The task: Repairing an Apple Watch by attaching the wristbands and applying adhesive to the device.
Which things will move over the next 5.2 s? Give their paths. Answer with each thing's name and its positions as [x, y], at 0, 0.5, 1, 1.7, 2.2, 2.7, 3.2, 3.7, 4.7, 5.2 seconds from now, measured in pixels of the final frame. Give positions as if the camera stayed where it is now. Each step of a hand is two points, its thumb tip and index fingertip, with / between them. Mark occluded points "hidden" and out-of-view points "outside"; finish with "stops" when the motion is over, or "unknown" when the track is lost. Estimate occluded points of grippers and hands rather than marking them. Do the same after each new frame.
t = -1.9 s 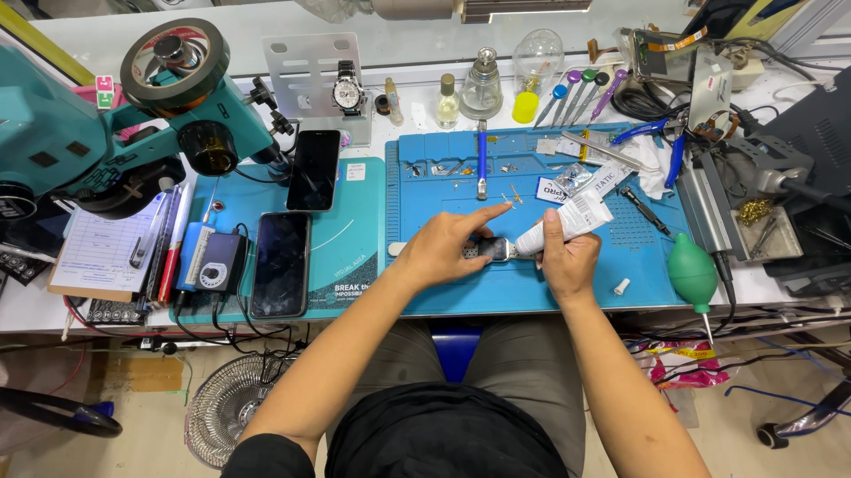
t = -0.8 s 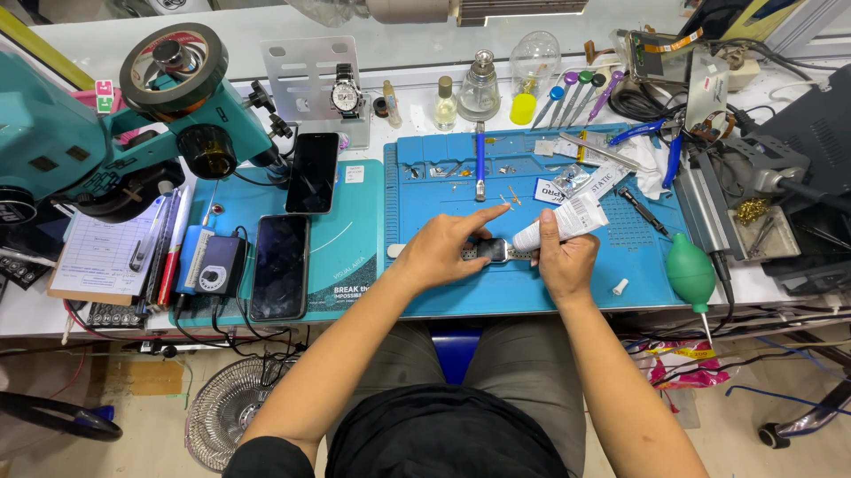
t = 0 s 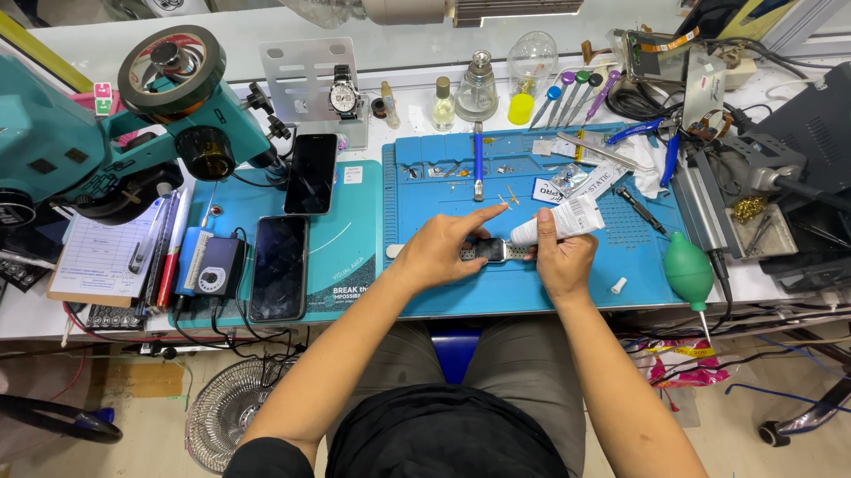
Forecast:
white adhesive tube: [558, 222] [556, 221] [579, 227] [559, 261] [557, 261] [553, 261] [549, 261] [544, 261] [537, 260] [532, 260]
right hand: [545, 209]/[533, 224] [539, 209]/[530, 219] [568, 214]/[547, 226] [540, 248]/[530, 255] [536, 249]/[528, 256] [531, 250]/[524, 256] [530, 251]/[523, 255] [525, 251]/[518, 257] stops

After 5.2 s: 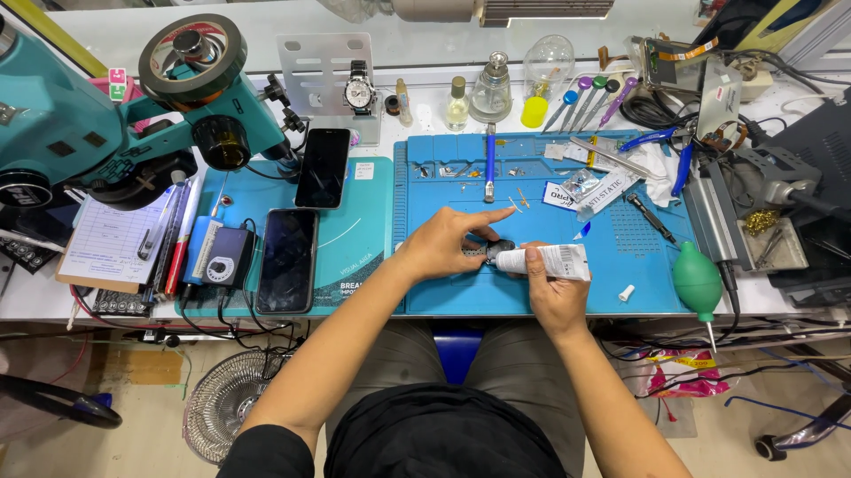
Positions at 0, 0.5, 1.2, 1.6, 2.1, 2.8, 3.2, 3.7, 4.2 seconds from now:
white adhesive tube: [543, 262] [606, 253] [520, 246] [518, 246] [516, 245] [521, 245] [524, 244] [516, 249] [524, 250]
left hand: [480, 259]/[510, 210] [480, 258]/[508, 211] [487, 257]/[509, 215] [488, 258]/[510, 214] [498, 275]/[518, 188] [509, 316]/[479, 262] [489, 290]/[478, 224] [497, 272]/[507, 206] [494, 270]/[502, 207]
right hand: [529, 251]/[522, 257] [586, 239]/[570, 248] [516, 268]/[521, 247] stops

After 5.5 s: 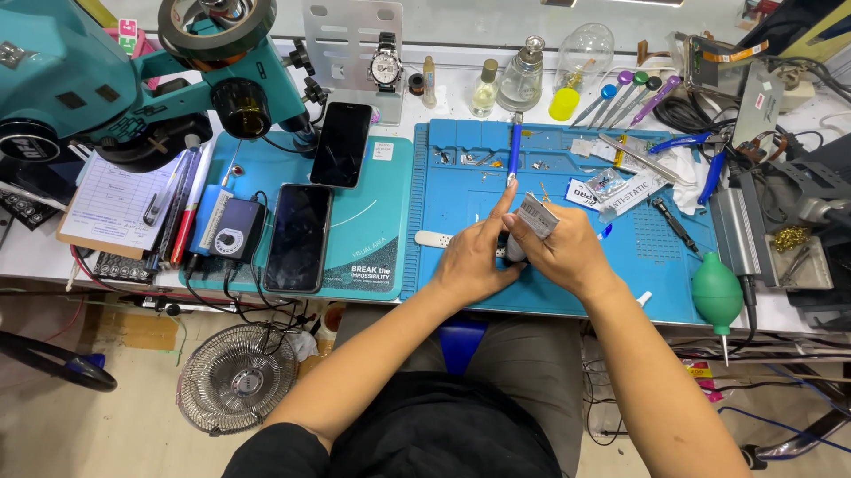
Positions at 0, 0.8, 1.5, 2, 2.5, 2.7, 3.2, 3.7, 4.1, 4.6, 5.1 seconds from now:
white adhesive tube: [531, 222] [511, 224] [505, 228] [507, 226] [589, 199] [610, 202] [621, 251] [607, 257] [602, 256] [604, 254] [596, 252]
Apple Watch with white bands: [507, 256] [502, 258] [501, 259] [502, 257] [524, 250] stops
left hand: [513, 269]/[507, 183] [514, 267]/[493, 176] [515, 265]/[486, 175] [514, 267]/[483, 175] [516, 266]/[486, 170] [515, 263]/[496, 177] [514, 263]/[524, 209] stops
right hand: [512, 217]/[519, 233] [481, 223]/[507, 239] [480, 230]/[508, 242] [481, 228]/[506, 238] [588, 177]/[562, 199] [615, 180]/[593, 193] [615, 227]/[602, 234] [600, 234]/[593, 241] [592, 234]/[588, 239] [594, 233]/[589, 238] [583, 230]/[577, 238]

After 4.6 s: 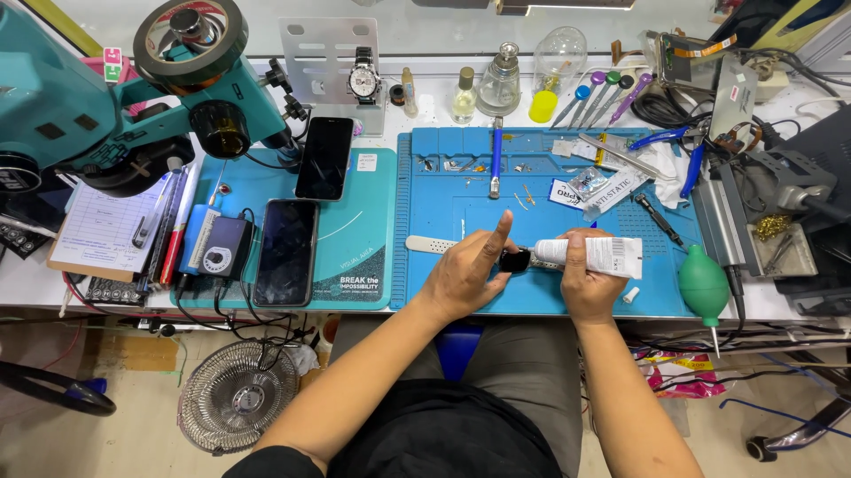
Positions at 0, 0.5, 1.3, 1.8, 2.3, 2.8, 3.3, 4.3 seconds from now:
white adhesive tube: [589, 254] [581, 252] [576, 243] [574, 235] [626, 241] [562, 274] [534, 220] [514, 225]
left hand: [503, 267]/[509, 215] [503, 267]/[508, 213] [503, 268]/[504, 208] [502, 269]/[503, 208] [505, 272]/[494, 188] [514, 274]/[496, 181] [519, 273]/[491, 176] [517, 277]/[487, 175]
right hand: [578, 232]/[573, 238] [567, 230]/[561, 239] [562, 225]/[555, 231] [561, 221]/[552, 229] [623, 225]/[604, 223] [547, 263]/[551, 252] [516, 217]/[519, 225] [495, 229]/[513, 238]

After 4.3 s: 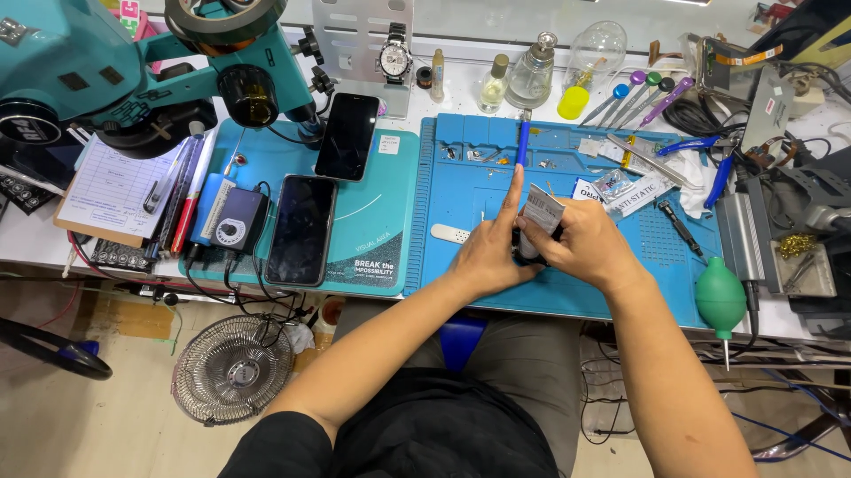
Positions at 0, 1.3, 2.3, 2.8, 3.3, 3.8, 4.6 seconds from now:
white adhesive tube: [539, 219] [543, 212] [543, 210] [544, 209] [543, 209] [582, 190] [566, 205]
right hand: [518, 222]/[536, 233] [523, 215]/[538, 225] [522, 211]/[539, 223] [521, 210]/[542, 226] [518, 209]/[543, 226] [565, 183]/[564, 193] [549, 204]/[545, 201]

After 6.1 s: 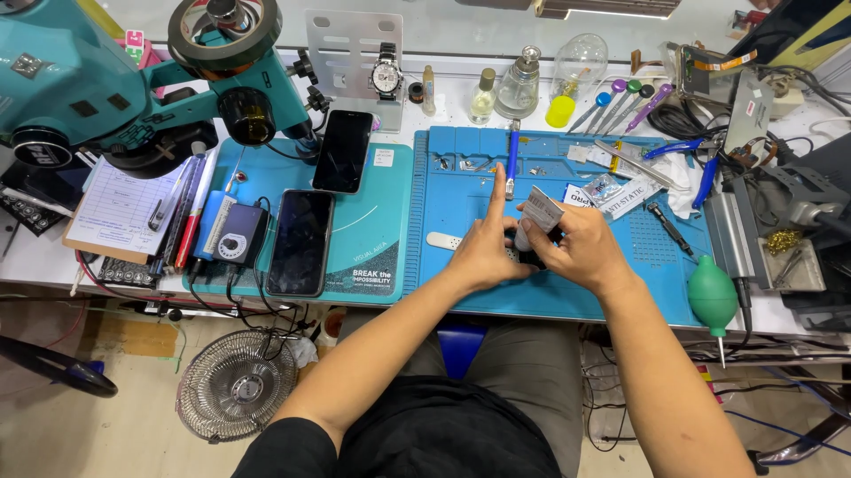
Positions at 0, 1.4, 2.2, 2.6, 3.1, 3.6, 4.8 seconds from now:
white adhesive tube: [537, 216] [559, 207] [579, 180] [585, 195] [539, 216] [537, 215] [783, 162]
right hand: [517, 216]/[536, 234] [570, 225]/[563, 201] [596, 207]/[600, 187] [559, 207]/[558, 199] [517, 219]/[537, 230] [517, 219]/[538, 231] [727, 157]/[756, 141]

